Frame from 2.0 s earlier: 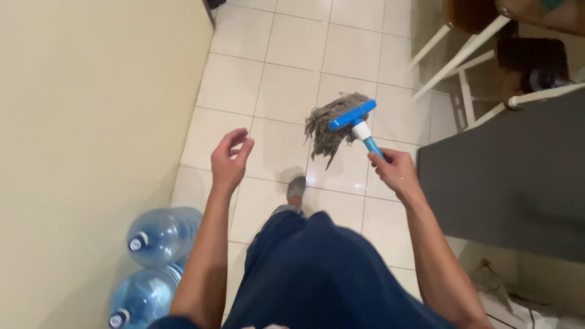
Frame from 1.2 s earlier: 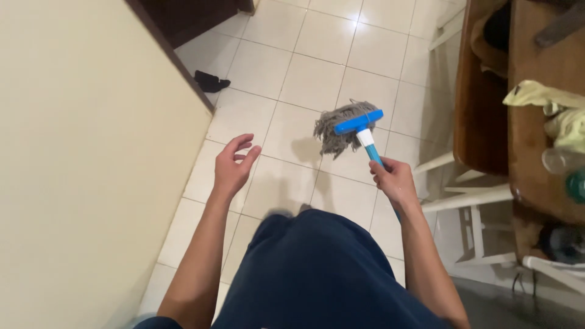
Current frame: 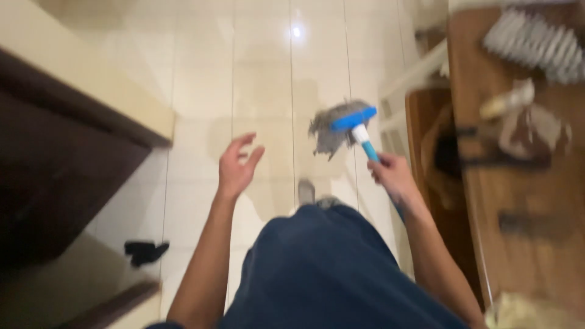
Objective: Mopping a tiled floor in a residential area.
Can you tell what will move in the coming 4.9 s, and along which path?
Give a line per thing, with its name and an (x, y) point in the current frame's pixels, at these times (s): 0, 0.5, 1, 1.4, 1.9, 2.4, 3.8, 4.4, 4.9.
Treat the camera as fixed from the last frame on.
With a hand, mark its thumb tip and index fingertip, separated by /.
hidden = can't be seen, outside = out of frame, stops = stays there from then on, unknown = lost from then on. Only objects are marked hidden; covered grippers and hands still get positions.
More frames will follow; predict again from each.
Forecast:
string mop with blue handle: (360, 133) outside outside outside outside outside outside outside outside
left hand: (261, 149)/(253, 135) outside outside outside outside outside outside outside outside
right hand: (369, 165)/(366, 165) (338, 5)/(336, 7) outside outside outside outside outside outside outside

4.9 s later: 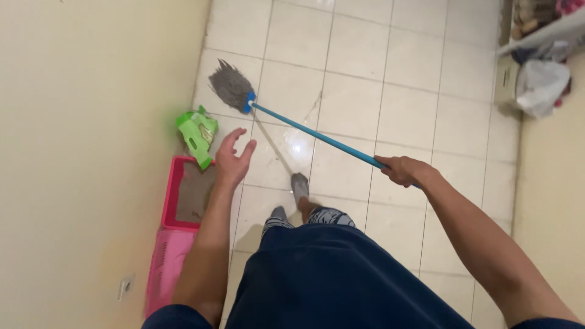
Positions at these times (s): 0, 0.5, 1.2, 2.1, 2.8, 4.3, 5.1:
string mop with blue handle: (292, 123) (252, 118) (286, 159) (252, 133) (328, 173) (338, 198) (262, 110)
left hand: (254, 142)/(244, 130) (211, 198)/(201, 186) (259, 207)/(248, 192) (236, 223)/(223, 208) (287, 221)/(275, 207) (286, 236)/(275, 219) (226, 197)/(217, 181)
right hand: (385, 168)/(379, 159) (330, 169)/(324, 160) (379, 198)/(371, 190) (318, 168)/(310, 154) (426, 214)/(418, 203) (430, 246)/(422, 234) (311, 168)/(310, 157)

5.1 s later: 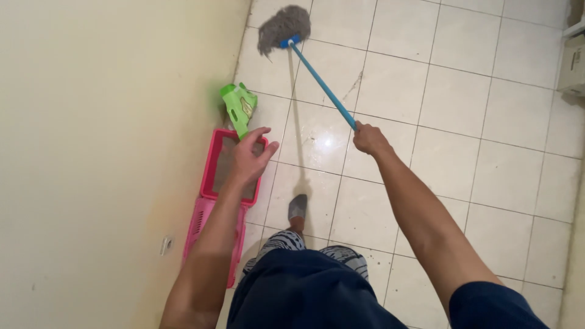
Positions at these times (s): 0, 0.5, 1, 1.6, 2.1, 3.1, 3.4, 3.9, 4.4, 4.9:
string mop with blue handle: (311, 70) (355, 124) (364, 144) (335, 93) (380, 178) (359, 97) (391, 161) (385, 151) (374, 107) (410, 198)
left hand: (277, 145)/(268, 130) (301, 163)/(294, 148) (318, 175)/(312, 159) (280, 162)/(272, 146) (318, 193)/(313, 175) (297, 168)/(291, 152) (330, 193)/(324, 176) (335, 183)/(331, 166) (313, 178)/(308, 162) (352, 206)/(348, 188)
right hand: (357, 133)/(356, 123) (433, 192)/(425, 179) (443, 220)/(435, 209) (378, 168)/(379, 156) (469, 268)/(463, 256) (409, 173)/(407, 164) (468, 252)/(463, 241) (448, 233)/(445, 222) (410, 181)/(409, 175) (498, 296)/(492, 285)

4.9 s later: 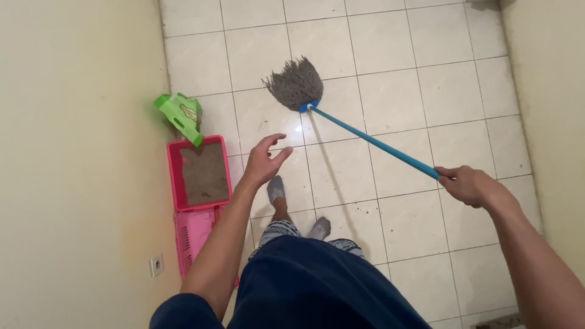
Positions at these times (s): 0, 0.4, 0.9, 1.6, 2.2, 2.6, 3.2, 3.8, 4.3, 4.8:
string mop with blue handle: (347, 128) (310, 75) (296, 78) (284, 90) (296, 74) (332, 72) (278, 32) (379, 45) (303, 41) (375, 32)
left hand: (291, 150)/(285, 137) (262, 130)/(255, 119) (257, 141)/(249, 130) (257, 147)/(249, 136) (244, 111)/(235, 103) (333, 98)/(322, 88) (331, 49)/(324, 39) (456, 33)/(444, 28) (364, 55)/(357, 47) (450, 28)/(438, 23)
right hand: (444, 179)/(441, 174) (379, 127)/(375, 122) (351, 143)/(350, 135) (370, 124)/(365, 119) (403, 99)/(397, 93) (443, 73)/(432, 70) (362, 40)/(354, 38) (505, 15)/(491, 16) (404, 32)/(394, 32) (501, 7)/(489, 8)

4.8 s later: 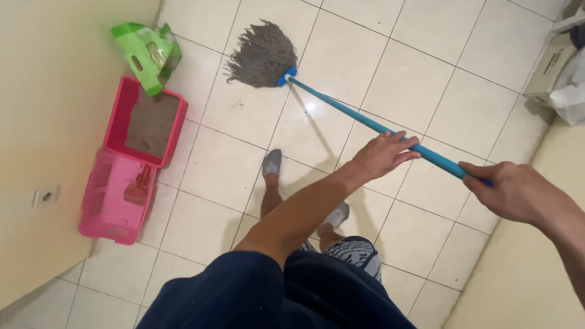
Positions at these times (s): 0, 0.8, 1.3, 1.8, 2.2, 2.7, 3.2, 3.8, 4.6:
string mop with blue handle: (342, 108) (324, 106) (298, 85) (182, 12) (263, 87) (323, 184) (239, 89) (274, 115) (281, 109)
left hand: (418, 157)/(416, 139) (404, 156)/(402, 138) (340, 116)/(346, 97) (145, 106)/(133, 85) (198, 136)/(190, 112) (227, 195)/(226, 168) (158, 156)/(156, 130) (160, 142)/(164, 120) (168, 153)/(175, 132)
right hand: (468, 183)/(463, 169) (449, 178)/(444, 164) (419, 139)/(415, 130) (270, 73)/(264, 60) (371, 150)/(362, 137) (429, 277)/(435, 264) (310, 178)/(314, 161) (332, 223)/(338, 210) (299, 214)/(309, 199)

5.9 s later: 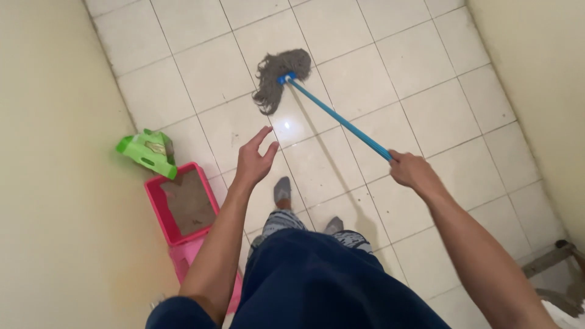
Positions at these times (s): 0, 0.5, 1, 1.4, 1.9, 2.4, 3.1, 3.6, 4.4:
string mop with blue handle: (320, 104) (299, 64) (376, 139) (362, 112) (296, 36) outside (383, 94) (360, 86) outside
left hand: (277, 143)/(271, 127) (243, 137)/(236, 122) (315, 156)/(307, 139) (301, 136)/(293, 119) (264, 81)/(257, 67) (234, 90)/(225, 80) (302, 84)/(297, 69) (318, 107)/(314, 93) (256, 87)/(249, 74)
right hand: (394, 162)/(390, 151) (357, 124)/(357, 115) (473, 198)/(468, 188) (454, 164)/(447, 154) (379, 73)/(375, 67) (368, 35)/(368, 29) (495, 139)/(491, 136) (426, 160)/(436, 175) (356, 43)/(361, 56)

